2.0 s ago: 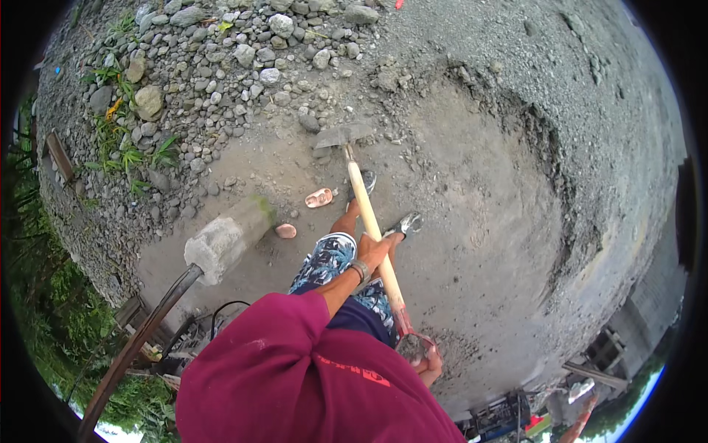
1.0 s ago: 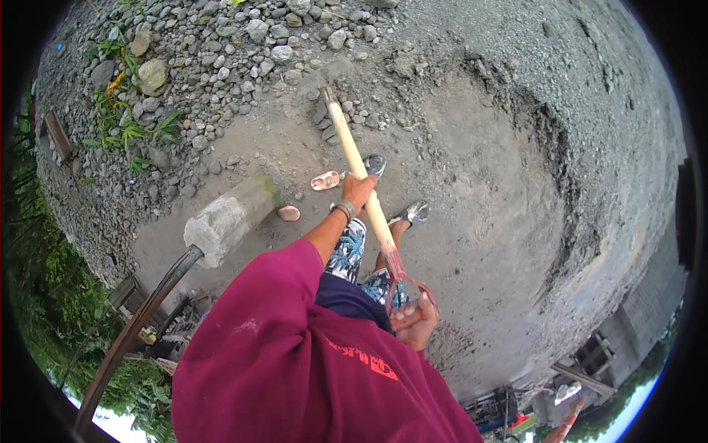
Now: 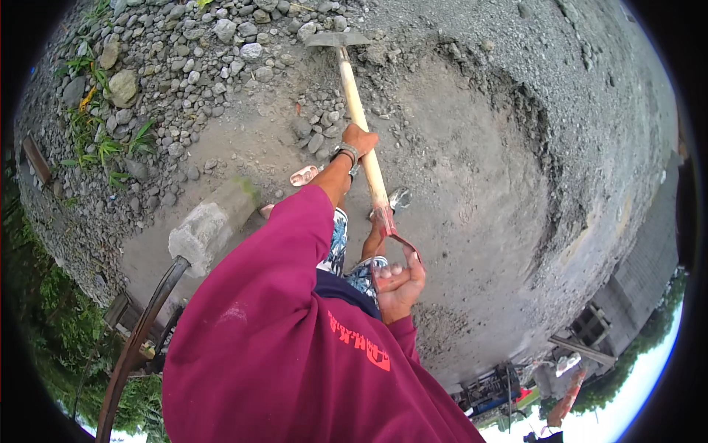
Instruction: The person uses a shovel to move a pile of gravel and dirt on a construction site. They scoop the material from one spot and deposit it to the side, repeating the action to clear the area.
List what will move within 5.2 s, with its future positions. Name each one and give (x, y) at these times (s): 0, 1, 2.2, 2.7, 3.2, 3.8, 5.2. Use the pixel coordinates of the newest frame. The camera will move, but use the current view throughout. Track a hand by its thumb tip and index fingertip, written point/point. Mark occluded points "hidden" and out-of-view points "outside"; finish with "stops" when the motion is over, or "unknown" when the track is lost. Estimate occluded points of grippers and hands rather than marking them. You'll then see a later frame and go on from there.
wooden shovel with red D-grip: (362, 133) (380, 219) (387, 255) (411, 261) (368, 237) (362, 213) (364, 281)
left hand: (375, 141)/(368, 147) (393, 216)/(385, 224) (400, 242)/(398, 246) (419, 247)/(408, 243) (379, 229)/(371, 230) (371, 224)/(362, 223) (376, 272)/(371, 268)
right hand: (417, 260)/(409, 253) (452, 321)/(443, 326) (470, 331)/(462, 331) (482, 342)/(477, 333) (421, 332)/(414, 331) (370, 339)/(362, 327) (383, 391)/(388, 380)

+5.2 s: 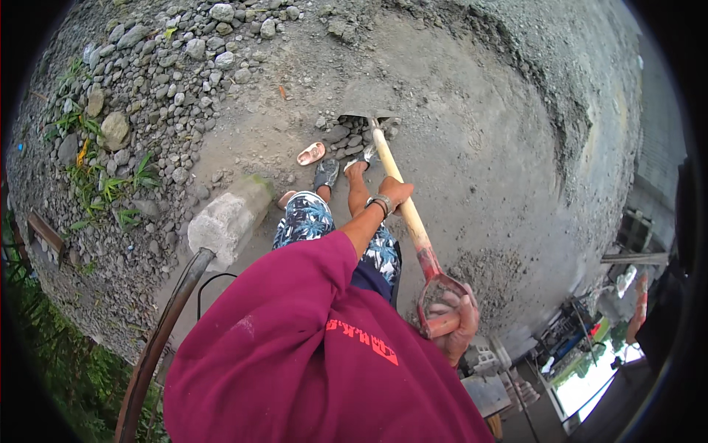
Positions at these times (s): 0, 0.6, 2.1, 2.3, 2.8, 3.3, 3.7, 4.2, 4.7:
wooden shovel with red D-grip: (399, 188) (467, 147) (424, 160) (401, 153) (435, 160) (491, 191) outside (331, 73) (567, 169)
bunch of gray stones: (350, 134) (350, 134) (346, 128) (305, 123) (306, 115) (422, 111) (90, 9) hidden hidden
left hand: (409, 189)/(403, 191) (458, 134)/(455, 139) (403, 147)/(403, 150) (372, 138)/(371, 141) (400, 139)/(399, 143) (479, 167)/(477, 171) outside (281, 76)/(279, 79) (537, 157)/(529, 159)
right hand: (472, 299)/(471, 289) (543, 263)/(552, 208) (514, 189)/(511, 192) (484, 178)/(483, 181) (520, 197)/(517, 199) (558, 255)/(558, 259) (434, 55)/(422, 54) (469, 80)/(457, 74) (587, 261)/(593, 256)

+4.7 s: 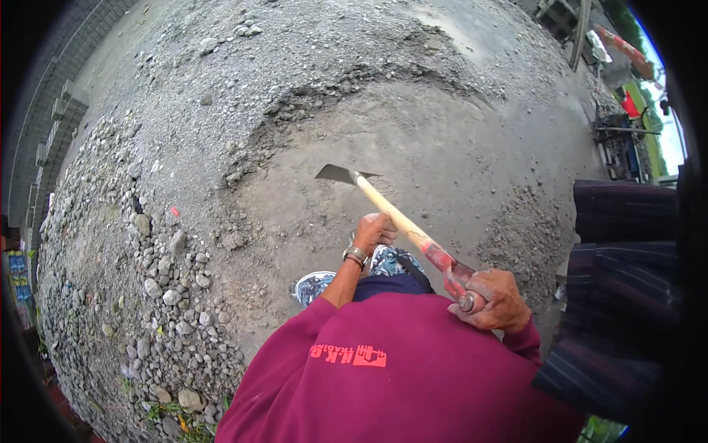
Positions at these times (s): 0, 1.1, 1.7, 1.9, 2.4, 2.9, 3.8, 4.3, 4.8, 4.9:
wooden shovel with red D-grip: (396, 217) (490, 120) (544, 111) (559, 118) (560, 137) (573, 130) (602, 129) (602, 116) (588, 131) (588, 129)
left hand: (386, 214)/(388, 217) (336, 101)/(336, 106) (393, 101)/(389, 106) (424, 102)/(417, 106) (535, 151)/(530, 153) (538, 148)/(532, 149) (486, 112)/(479, 109) (558, 114)/(553, 117) (560, 133)/(556, 134) (559, 127)/(556, 129)
right hand: (455, 313)/(465, 295) (492, 151)/(506, 159) (556, 121)/(558, 132) (568, 124)/(569, 132) (574, 136)/(575, 145) (582, 130)/(585, 137) (602, 128)/(604, 138) (602, 114)/(603, 121) (622, 128)/(619, 131) (624, 133)/(621, 134)

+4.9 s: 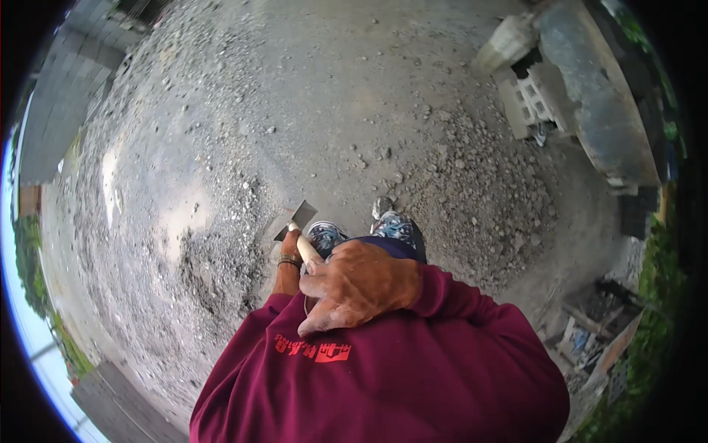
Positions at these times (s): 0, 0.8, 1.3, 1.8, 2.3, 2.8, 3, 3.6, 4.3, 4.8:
wooden shovel with red D-grip: (306, 250) (280, 181) (283, 144) (290, 125) (264, 143) (274, 139) (254, 155) (258, 163) (266, 159) (310, 140)
left hand: (301, 228)/(305, 231) (296, 176)/(303, 182) (298, 127)/(306, 130) (306, 107)/(312, 109) (282, 121)/(285, 121) (291, 119)/(294, 119) (268, 141)/(272, 141) (267, 149)/(273, 149) (260, 175)/(263, 175) (345, 194)/(350, 192)
right hand: (322, 329)/(320, 286) (284, 167)/(266, 140) (310, 72)/(310, 76) (309, 63)/(309, 69) (275, 78)/(277, 86) (284, 78)/(286, 87) (263, 102)/(265, 110) (271, 111)/(272, 116) (273, 84)/(274, 82) (266, 77)/(259, 78)

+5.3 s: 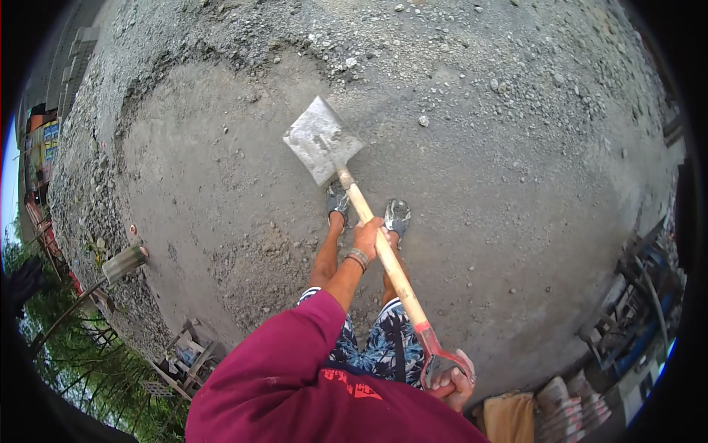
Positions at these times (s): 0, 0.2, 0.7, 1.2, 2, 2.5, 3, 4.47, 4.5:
wooden shovel with red D-grip: (379, 244) (398, 225) (385, 200) (367, 142) (383, 156) (306, 243) (345, 240) (423, 141) (423, 144)
left hand: (380, 219)/(378, 222) (408, 226)/(405, 229) (402, 219)/(401, 221) (387, 157)/(386, 161) (388, 139)/(388, 142) (271, 225)/(272, 234) (338, 218)/(337, 222) (431, 151)/(428, 159) (429, 144)/(425, 151)
right hand: (459, 369)/(460, 350) (451, 354)/(451, 337) (450, 320)/(445, 305) (427, 246)/(428, 231) (454, 279)/(456, 282) (425, 271)/(435, 253) (466, 333)/(466, 313) (475, 255)/(471, 255) (476, 252)/(473, 253)

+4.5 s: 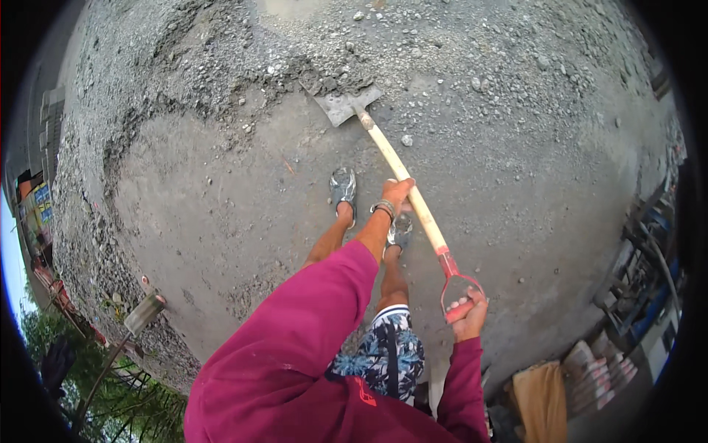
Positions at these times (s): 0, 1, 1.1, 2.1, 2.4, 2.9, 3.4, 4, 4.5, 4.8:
wooden shovel with red D-grip: (406, 183) (316, 340) (343, 326) (365, 199) (349, 199) (336, 190) (363, 250) (300, 209) (302, 155) (332, 139)
left hand: (412, 178)/(410, 184) (280, 319)/(282, 324) (309, 309)/(313, 309) (385, 196)/(384, 201) (373, 200)/(372, 204) (359, 189)/(361, 194) (384, 251)/(382, 254) (322, 204)/(323, 208) (330, 154)/(333, 157) (333, 140)/(340, 147)
right hand: (472, 287)/(470, 287) (421, 348)/(424, 330) (478, 314)/(487, 295) (470, 302)/(464, 279) (439, 301)/(435, 280) (435, 274)/(426, 272) (452, 357)/(449, 332) (376, 318)/(377, 289) (401, 230)/(399, 210) (448, 196)/(449, 196)

